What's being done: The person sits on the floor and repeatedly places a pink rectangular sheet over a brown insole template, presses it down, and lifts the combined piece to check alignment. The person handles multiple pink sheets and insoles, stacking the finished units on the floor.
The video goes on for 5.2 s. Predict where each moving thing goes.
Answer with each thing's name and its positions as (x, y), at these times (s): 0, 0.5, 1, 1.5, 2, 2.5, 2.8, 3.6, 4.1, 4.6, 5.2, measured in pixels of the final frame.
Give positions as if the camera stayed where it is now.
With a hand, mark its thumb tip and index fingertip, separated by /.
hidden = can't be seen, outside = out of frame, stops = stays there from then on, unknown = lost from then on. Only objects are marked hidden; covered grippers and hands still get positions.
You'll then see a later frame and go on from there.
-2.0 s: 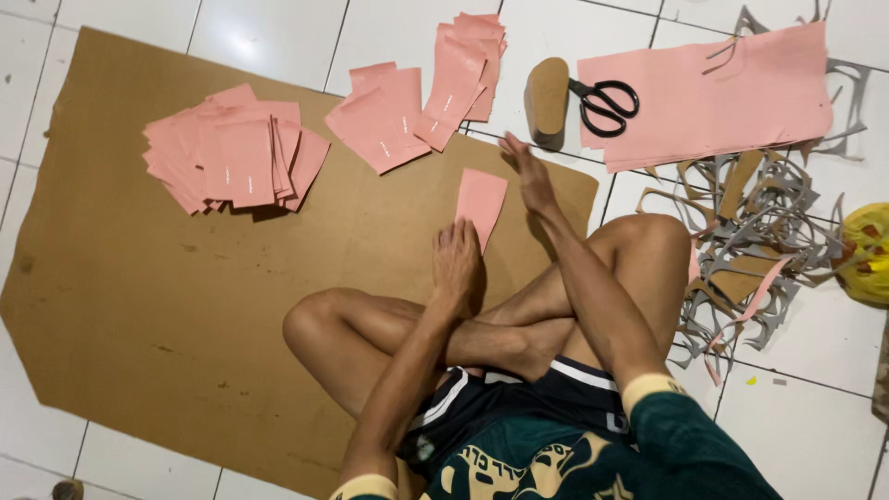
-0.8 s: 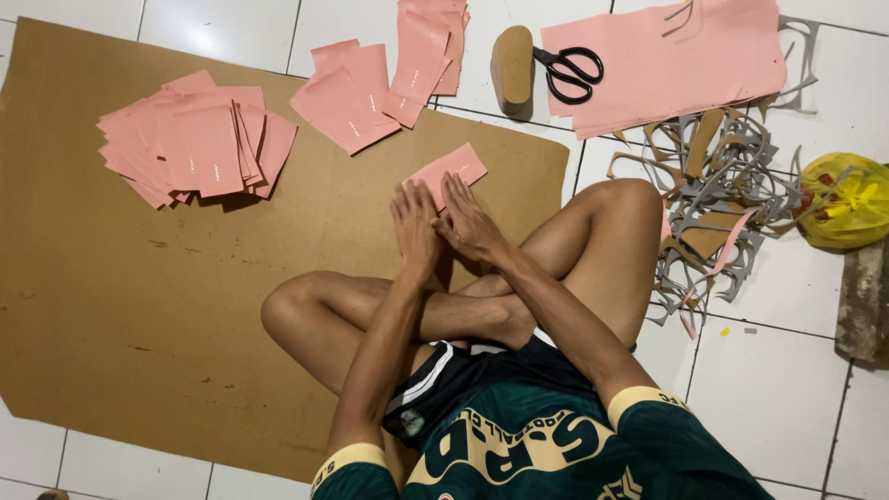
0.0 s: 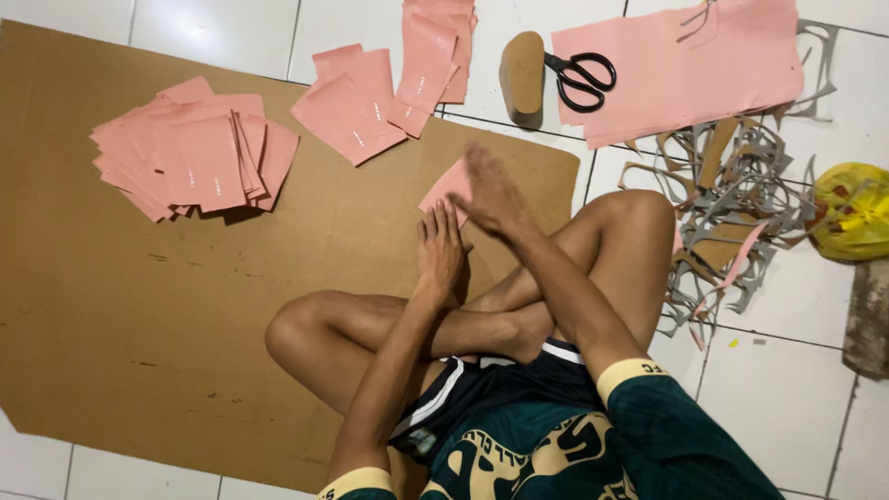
pink sheet with insole attached: (450, 190) (449, 192) (463, 178) (440, 196) (445, 191) (481, 211) (260, 139) (211, 149) stops
pink rectangular sheet: (422, 79) (422, 79) (422, 79) (422, 79) (422, 79) (422, 79) (422, 79) (422, 79) (429, 62) (417, 58) (408, 57)
brown insole with gray underside: (522, 72) (522, 72) (522, 72) (522, 72) (522, 72) (522, 72) (522, 72) (525, 69) (545, 71) (469, 95) (437, 79)
left hand: (471, 246)/(447, 203) (471, 244)/(447, 204) (452, 222)/(430, 201) (442, 247)/(446, 244) (456, 255)/(458, 250) (468, 265)/(466, 259) (269, 212)/(274, 214) (416, 145)/(399, 131) (444, 106)/(423, 97) (413, 87)/(408, 94) (408, 86)/(403, 90)
right hand: (453, 190)/(478, 146) (452, 211)/(459, 171) (492, 178)/(498, 162) (482, 233)/(475, 225) (481, 239)/(475, 233) (519, 186)/(506, 194) (505, 197)/(487, 194) (519, 96)/(541, 63) (528, 99)/(573, 56) (453, 111)/(465, 113) (413, 95)/(433, 94)

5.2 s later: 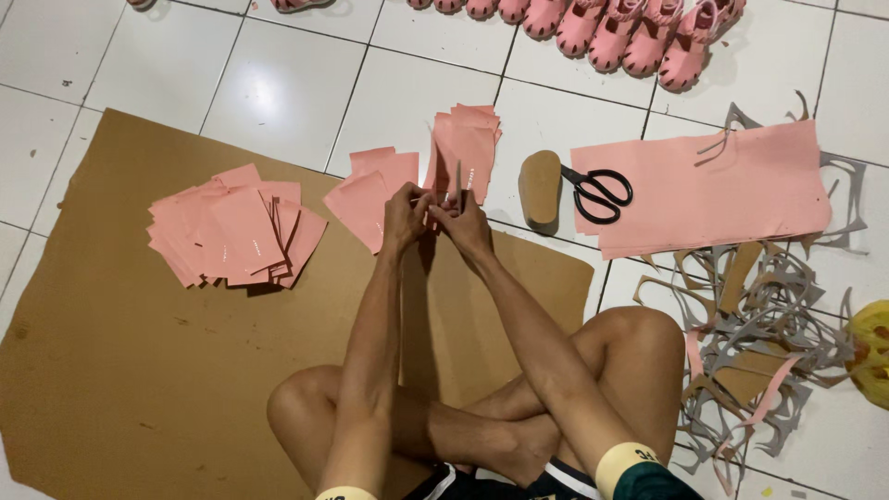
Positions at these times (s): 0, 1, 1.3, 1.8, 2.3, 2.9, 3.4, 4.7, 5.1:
pink rectangular sheet: (433, 164) (446, 278) (480, 275) (536, 291) (507, 348) (503, 368) (500, 410) (498, 335) (498, 335)
brown insole with gray underside: (458, 185) (498, 254) (532, 283) (618, 333) (608, 389) (606, 407) (697, 413) (636, 326) (570, 356)
left hand: (428, 193)/(424, 195) (421, 290)/(414, 296) (459, 313)/(460, 313) (512, 376)/(500, 332) (501, 385)/(483, 357) (481, 369)/(480, 357) (483, 408)/(487, 388) (457, 367)/(464, 352) (483, 329)/(481, 307)
right hand: (430, 204)/(450, 203) (477, 253)/(475, 264) (485, 295)/(497, 289) (545, 319)/(566, 316) (524, 378)/(547, 371) (523, 393)/(545, 387) (585, 375)/(616, 366) (565, 322)/(575, 304) (539, 378)/(532, 361)

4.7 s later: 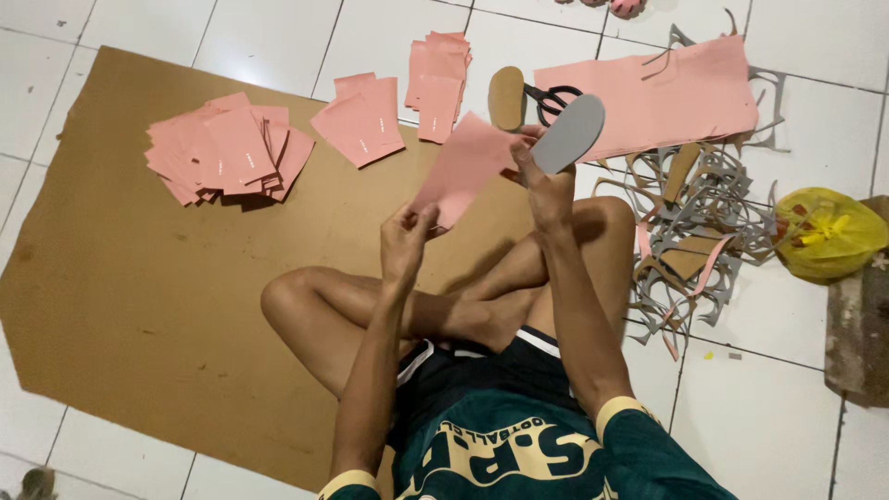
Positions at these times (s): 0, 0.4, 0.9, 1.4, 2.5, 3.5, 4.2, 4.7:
pink rectangular sheet: (463, 169) (466, 191) (454, 193) (454, 193) (454, 193) (453, 188) (445, 184) (434, 179)
brown insole with gray underside: (568, 135) (519, 173) (547, 212) (562, 198) (524, 201) (521, 191) (499, 185) (454, 180)
left hand: (431, 215)/(438, 210) (453, 189)/(452, 177) (536, 155)/(536, 171) (427, 220)/(411, 200) (454, 213)/(447, 197) (428, 215)/(409, 196) (419, 215)/(410, 195) (420, 229)/(422, 204)
right hand: (515, 144)/(523, 135) (496, 197)/(492, 194) (525, 233)/(525, 233) (572, 207)/(549, 206) (514, 215)/(535, 190) (521, 199)/(522, 201) (500, 192)/(502, 191) (460, 179)/(466, 171)

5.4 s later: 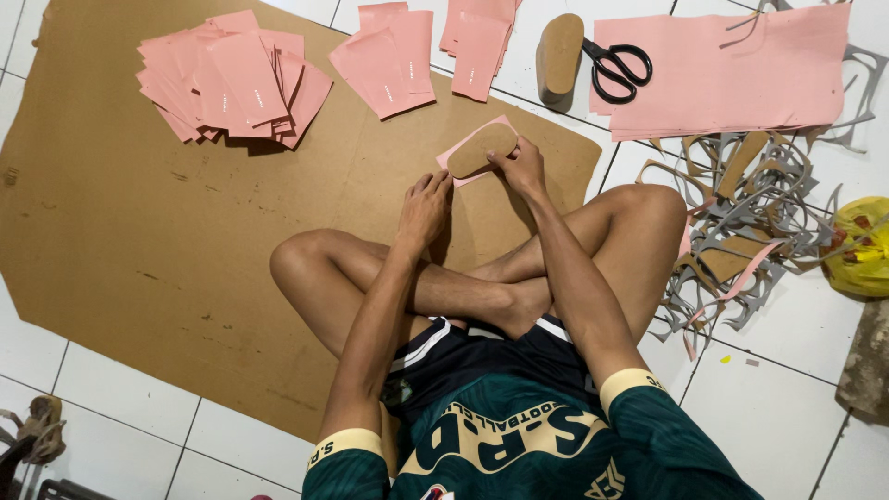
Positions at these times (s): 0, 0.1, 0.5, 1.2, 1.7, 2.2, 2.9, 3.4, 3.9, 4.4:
pink rectangular sheet: (475, 149) (476, 148) (476, 149) (476, 147) (477, 147) (477, 146) (491, 134) (542, 72) (554, 67) (547, 81)
left hand: (445, 204)/(448, 175) (445, 204)/(449, 175) (444, 202)/(449, 175) (445, 199)/(451, 172) (445, 197)/(452, 170) (447, 195)/(452, 171) (460, 174)/(460, 167) (496, 177)/(498, 161) (505, 181)/(508, 170) (513, 196)/(518, 178)
right hand: (488, 152)/(497, 141) (489, 151)/(497, 141) (488, 153)/(497, 143) (488, 154)/(501, 148) (505, 141)/(520, 133) (504, 142)/(527, 130) (523, 117)/(545, 88) (563, 58)/(558, 45) (585, 61)/(580, 17) (581, 81)/(575, 25)

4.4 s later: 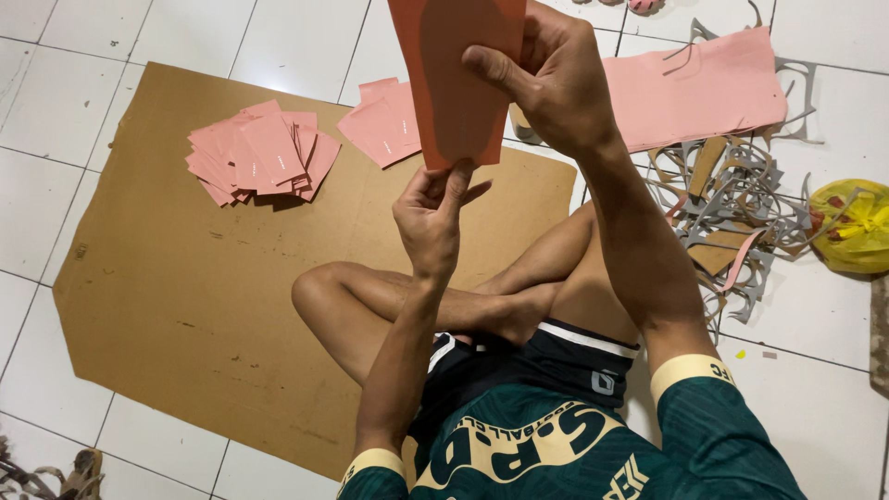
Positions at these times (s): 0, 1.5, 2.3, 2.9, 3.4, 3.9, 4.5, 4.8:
pink rectangular sheet: (458, 69) (473, 153) (462, 180) (459, 179) (459, 168) (458, 178) (454, 177) (450, 175)
left hand: (462, 169)/(467, 159) (465, 224)/(452, 211) (475, 258)/(466, 217) (481, 247)/(464, 204) (484, 250)/(463, 212) (452, 177)/(455, 151) (463, 255)/(457, 217) (469, 249)/(453, 210)
right hand: (473, 60)/(469, 31) (503, 110)/(504, 112) (439, 220)/(449, 185) (453, 127)/(466, 119) (437, 196)/(444, 163) (543, 136)/(514, 140) (431, 229)/(439, 194) (430, 188)/(441, 153)

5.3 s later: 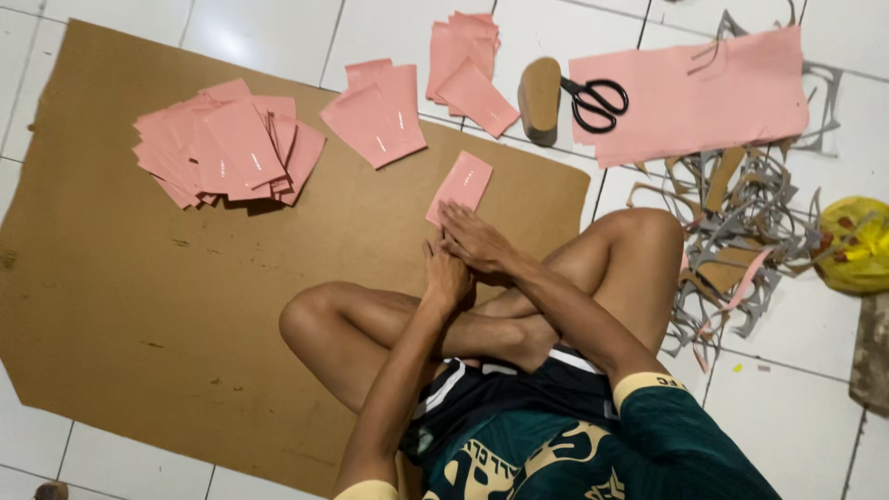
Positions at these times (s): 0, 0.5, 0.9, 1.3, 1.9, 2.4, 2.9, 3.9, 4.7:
pink rectangular sheet: (460, 190) (459, 192) (458, 193) (457, 192) (467, 201) (456, 201) (459, 206) (464, 209) (241, 157)
left hand: (480, 272)/(461, 229) (482, 271)/(458, 220) (482, 273)/(459, 222) (481, 274)/(458, 223) (483, 271)/(459, 229) (462, 230)/(459, 223) (436, 232)/(458, 230) (451, 240)/(463, 240) (286, 189)/(266, 189)
right hand: (446, 234)/(447, 195) (465, 179)/(496, 143) (453, 189)/(471, 147) (456, 182)/(469, 141) (487, 190)/(497, 173) (491, 225)/(486, 219) (494, 236)/(487, 228) (500, 233)/(488, 232) (480, 234)/(472, 230)

